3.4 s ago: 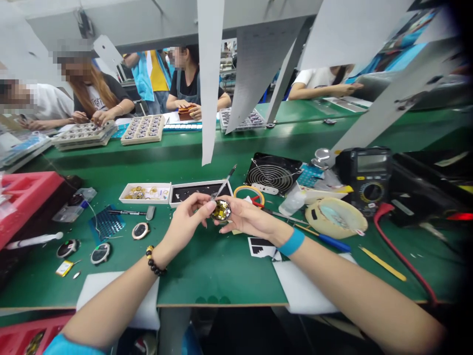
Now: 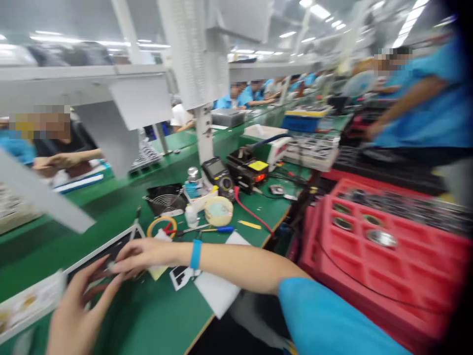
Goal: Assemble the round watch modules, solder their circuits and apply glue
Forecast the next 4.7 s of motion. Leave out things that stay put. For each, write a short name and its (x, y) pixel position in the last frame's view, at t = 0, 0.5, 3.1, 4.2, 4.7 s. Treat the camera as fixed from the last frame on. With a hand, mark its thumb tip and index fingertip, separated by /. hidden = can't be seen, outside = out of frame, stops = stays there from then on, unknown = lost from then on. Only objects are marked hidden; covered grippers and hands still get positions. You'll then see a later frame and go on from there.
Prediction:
round black smartwatch module: (113, 267) (105, 269) (105, 270) (104, 268) (101, 273)
right hand: (113, 277)/(116, 266) (107, 277)/(114, 260) (107, 279)/(116, 272) (111, 275)/(106, 272) (109, 279)/(103, 277)

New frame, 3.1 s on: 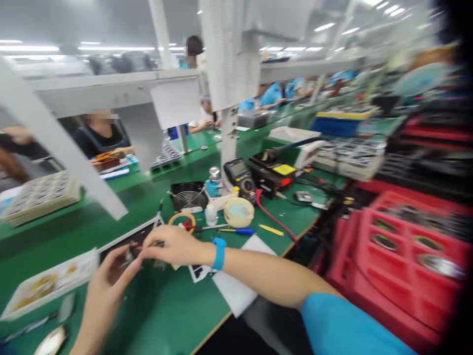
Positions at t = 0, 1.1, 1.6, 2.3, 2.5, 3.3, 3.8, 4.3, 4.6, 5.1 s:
round black smartwatch module: (135, 253) (134, 251) (132, 255) (130, 257) (131, 254) (133, 257) (145, 270) (141, 268) stops
right hand: (137, 261)/(143, 256) (140, 258)/(136, 255) (138, 262)/(134, 258) (138, 265)/(128, 261) (139, 262)/(129, 256) (138, 266)/(127, 260) (134, 297)/(133, 282) (134, 276)/(138, 269) (133, 275)/(137, 269) (128, 279)/(135, 271)

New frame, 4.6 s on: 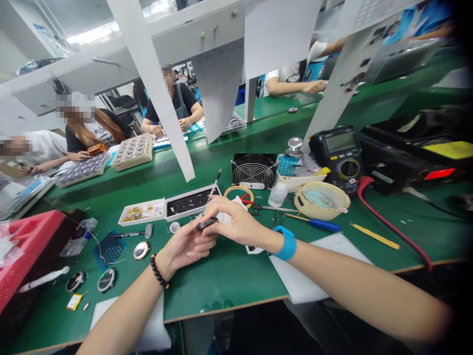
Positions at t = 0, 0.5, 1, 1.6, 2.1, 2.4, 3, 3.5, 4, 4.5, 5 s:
round black smartwatch module: (207, 224) (206, 224) (204, 213) (204, 221) (200, 224) (201, 227) (201, 233) (200, 239) (200, 240) (205, 224) (208, 219)
left hand: (204, 216)/(204, 233) (202, 219)/(202, 235) (203, 216)/(201, 222) (205, 230)/(203, 234) (203, 228)/(205, 222) (207, 230)/(209, 223) (205, 233)/(208, 229) (203, 242)/(207, 233) (203, 239)/(206, 239) (203, 225)/(207, 218) (199, 226)/(202, 222)
right hand: (201, 228)/(205, 225) (201, 231)/(204, 225) (204, 217)/(197, 200) (202, 224)/(200, 222) (199, 226)/(202, 223) (199, 231)/(201, 227) (197, 237)/(194, 236) (196, 250)/(192, 238) (197, 243)/(196, 241) (202, 225)/(200, 226) (203, 223)/(201, 217)

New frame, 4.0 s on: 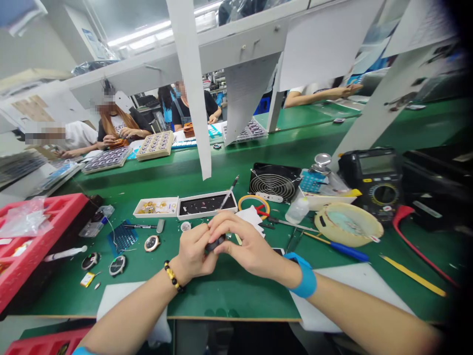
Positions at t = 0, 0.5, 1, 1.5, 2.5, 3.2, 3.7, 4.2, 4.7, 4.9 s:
round black smartwatch module: (214, 243) (221, 228) (224, 224) (222, 223) (221, 226) (217, 220) (220, 225) (216, 212) (214, 214) (210, 214)
left hand: (216, 242)/(219, 243) (218, 229)/(222, 222) (214, 229)/(218, 226) (214, 229)/(218, 225) (215, 231)/(219, 225) (213, 221)/(212, 223) (219, 225)/(217, 227) (220, 221)/(213, 210) (220, 223)/(216, 205) (217, 222)/(212, 204)
right hand: (212, 245)/(212, 243) (218, 228)/(217, 229) (219, 226)/(218, 220) (222, 225)/(226, 222) (223, 224)/(223, 224) (225, 217)/(214, 209) (222, 222)/(218, 221) (220, 213)/(215, 203) (220, 214)/(218, 211) (219, 219)/(212, 212)

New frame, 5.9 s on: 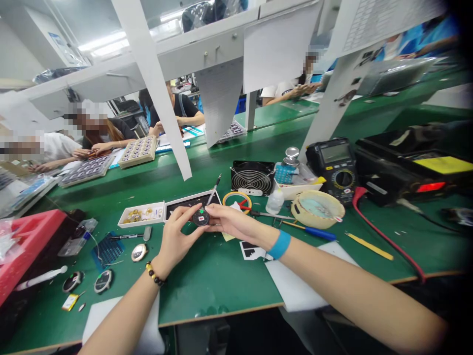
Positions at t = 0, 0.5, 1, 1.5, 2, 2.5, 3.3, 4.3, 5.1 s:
right hand: (205, 208)/(206, 215) (205, 209)/(202, 213) (202, 213)/(198, 215) (200, 218)/(200, 217) (199, 218)/(201, 217) (200, 217)/(201, 217) (199, 217)/(201, 217) (202, 225)/(199, 213) (201, 226)/(199, 215)

